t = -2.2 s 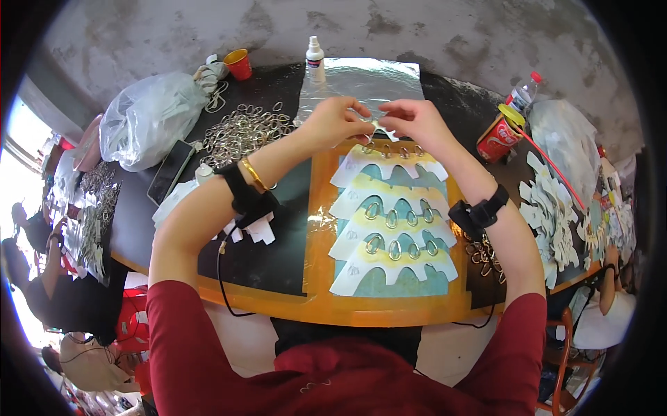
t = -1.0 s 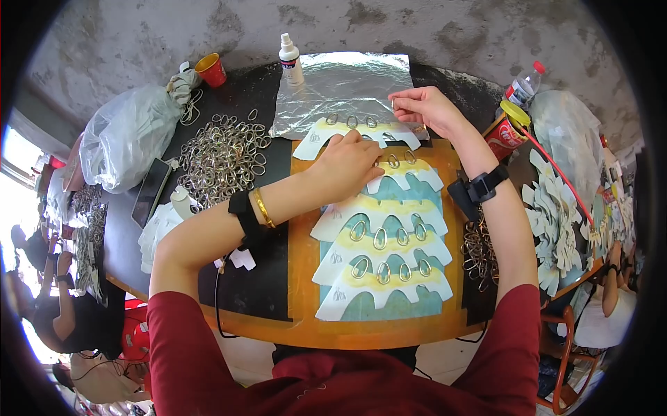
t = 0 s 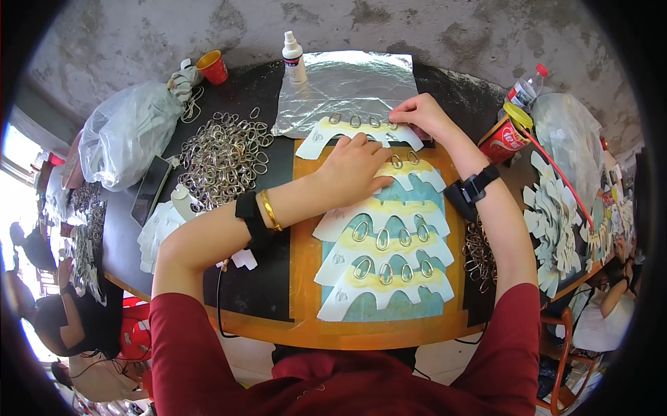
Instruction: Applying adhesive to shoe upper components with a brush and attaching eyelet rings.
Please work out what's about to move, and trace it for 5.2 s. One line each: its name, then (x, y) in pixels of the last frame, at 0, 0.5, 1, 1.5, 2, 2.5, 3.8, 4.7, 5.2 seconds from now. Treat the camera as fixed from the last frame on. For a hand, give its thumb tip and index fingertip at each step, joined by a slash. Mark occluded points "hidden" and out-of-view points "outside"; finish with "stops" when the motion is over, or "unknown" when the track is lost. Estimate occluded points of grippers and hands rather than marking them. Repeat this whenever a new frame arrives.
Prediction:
red-handled glue brush: (560, 175) (560, 175) (560, 175) (560, 175) (578, 170) (597, 167) (421, 135) (455, 134) (452, 146)
left hand: (389, 183)/(389, 155) (389, 185)/(387, 155) (371, 156)/(373, 143) (311, 152)/(311, 142) (314, 158)/(315, 148) (320, 153)/(320, 143) (325, 157)/(329, 144) stops
right hand: (392, 118)/(392, 118) (391, 118)/(390, 118) (422, 101)/(412, 97) (525, 158)/(526, 149) (569, 150)/(556, 145) (597, 162)/(586, 146) (406, 125)/(402, 126) (444, 123)/(439, 126) (434, 135)/(431, 132)

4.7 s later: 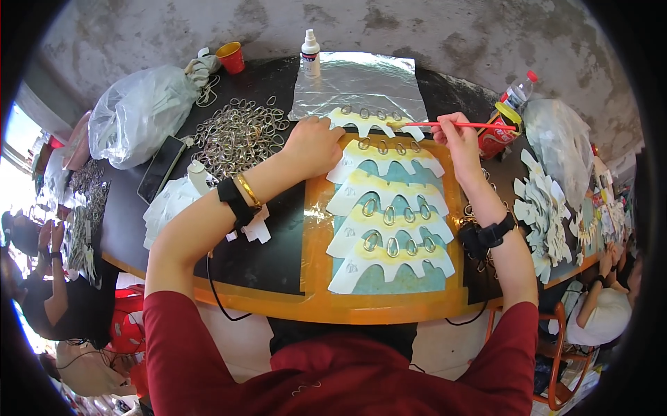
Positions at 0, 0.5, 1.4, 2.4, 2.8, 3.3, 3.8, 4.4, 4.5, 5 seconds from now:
red-handled glue brush: (453, 124) (451, 131) (454, 135) (457, 135) (481, 133) (559, 168) (551, 154) (565, 179) stops
left hand: (334, 145)/(338, 133) (335, 146)/(339, 133) (334, 147)/(337, 134) (334, 149)/(338, 133) (335, 149)/(341, 133) (327, 144)/(331, 133) (340, 145)/(346, 135) (482, 154)/(467, 87) (484, 148)/(472, 79) (489, 139)/(490, 101)
right hand: (443, 118)/(439, 121) (435, 127)/(432, 125) (434, 132)/(433, 132) (438, 131)/(436, 132) (462, 127)/(459, 127) (553, 156)/(548, 154) (535, 136)/(531, 134) (503, 221)/(512, 193) (500, 252)/(516, 229) (503, 255)/(513, 238)

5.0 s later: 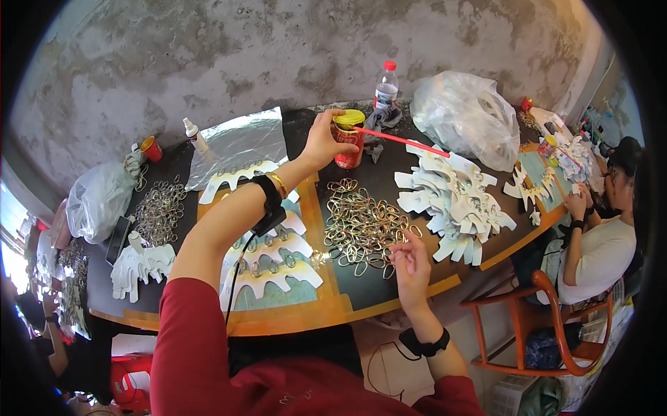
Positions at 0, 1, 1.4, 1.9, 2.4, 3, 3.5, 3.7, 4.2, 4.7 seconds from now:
white shoe upper piece with eyelet rings: (291, 194) (268, 188) (274, 184) (278, 164) (294, 326) (282, 322) (283, 329) stops
oval metal eyelet ring: hidden (285, 177) (290, 176) (295, 226) (306, 296) (310, 307) (310, 320) (311, 323) stops
left hand: (353, 148)/(342, 113) (225, 216)/(218, 203) (233, 203)/(227, 199) (245, 160)/(255, 164) (251, 341)/(251, 341) (221, 336)/(220, 330) (298, 349)/(309, 344) (303, 346)/(308, 343) stops
right hand: (398, 253)/(405, 232) (426, 245)/(431, 226) (394, 288)/(392, 277) (328, 321)/(320, 312) (339, 329)/(327, 318) (315, 343)/(322, 339) (333, 351)/(348, 339) (332, 356)/(343, 341) (324, 337)/(331, 321) (323, 345)/(339, 314)

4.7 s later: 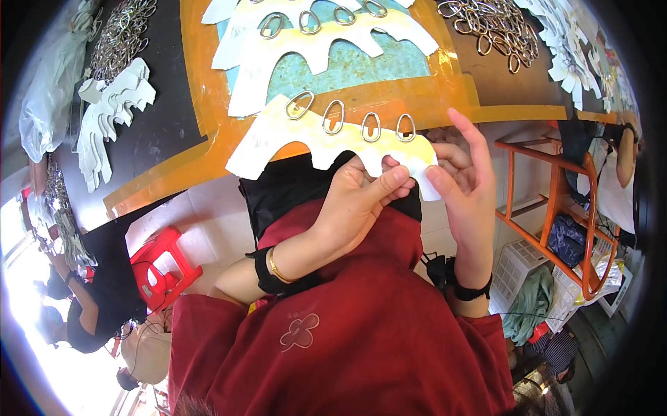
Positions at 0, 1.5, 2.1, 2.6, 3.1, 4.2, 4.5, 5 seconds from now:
oval metal eyelet ring: (405, 128) (403, 129) (402, 127) (401, 124) (401, 126) (411, 142) (412, 141) (418, 146)
right hand: (434, 163)/(449, 112) (448, 180)/(459, 155) (448, 178)/(461, 152) (453, 167)/(471, 149) (428, 165)/(444, 142) (475, 149)/(486, 129) (422, 154)/(423, 143) (425, 157)/(431, 155)

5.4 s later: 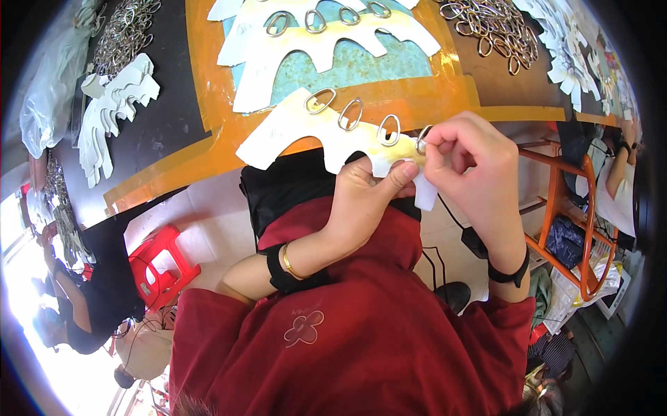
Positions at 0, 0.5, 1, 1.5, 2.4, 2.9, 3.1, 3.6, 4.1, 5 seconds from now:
white shoe upper piece with eyelet rings: (348, 139) (349, 138) (345, 135) (349, 136) (353, 132) (351, 131) (352, 129) (358, 139) (353, 127) (360, 125)
oval metal eyelet ring: (425, 139) (422, 139) (419, 138) (425, 148) (431, 152) (432, 155) (431, 145) (440, 143) (435, 130) (440, 134)
left hand: (410, 166)/(413, 157) (410, 163)/(412, 156) (396, 149)/(408, 149) (410, 154)/(411, 156) (418, 154)/(420, 150) (421, 157)/(424, 149) (422, 148)/(424, 144) (432, 154)/(427, 139) (427, 144)/(423, 133) (432, 145)/(432, 140)
right hand: (429, 150)/(437, 144) (428, 152)/(433, 145) (422, 154)/(424, 147) (422, 165)/(427, 156) (437, 180)/(440, 170) (423, 206)/(429, 169) (440, 196)/(451, 184) (438, 153)/(448, 153) (438, 158)/(456, 154) (442, 152)/(455, 153)

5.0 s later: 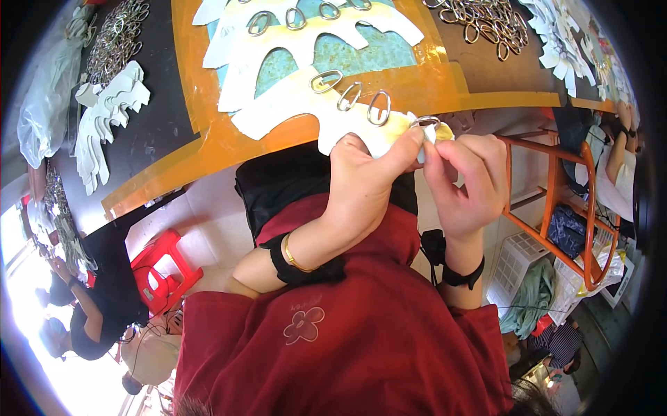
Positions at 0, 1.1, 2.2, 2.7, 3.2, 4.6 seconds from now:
left hand: (418, 135)/(418, 130) (420, 144)/(409, 125) (412, 128)/(413, 122) (412, 135)/(406, 122) (417, 140)/(408, 119) (415, 134)/(411, 126)
right hand: (430, 142)/(442, 142) (429, 127)/(437, 124) (422, 130)/(441, 130) (423, 132)/(432, 119) (431, 130)/(436, 119) (438, 128)/(435, 114)

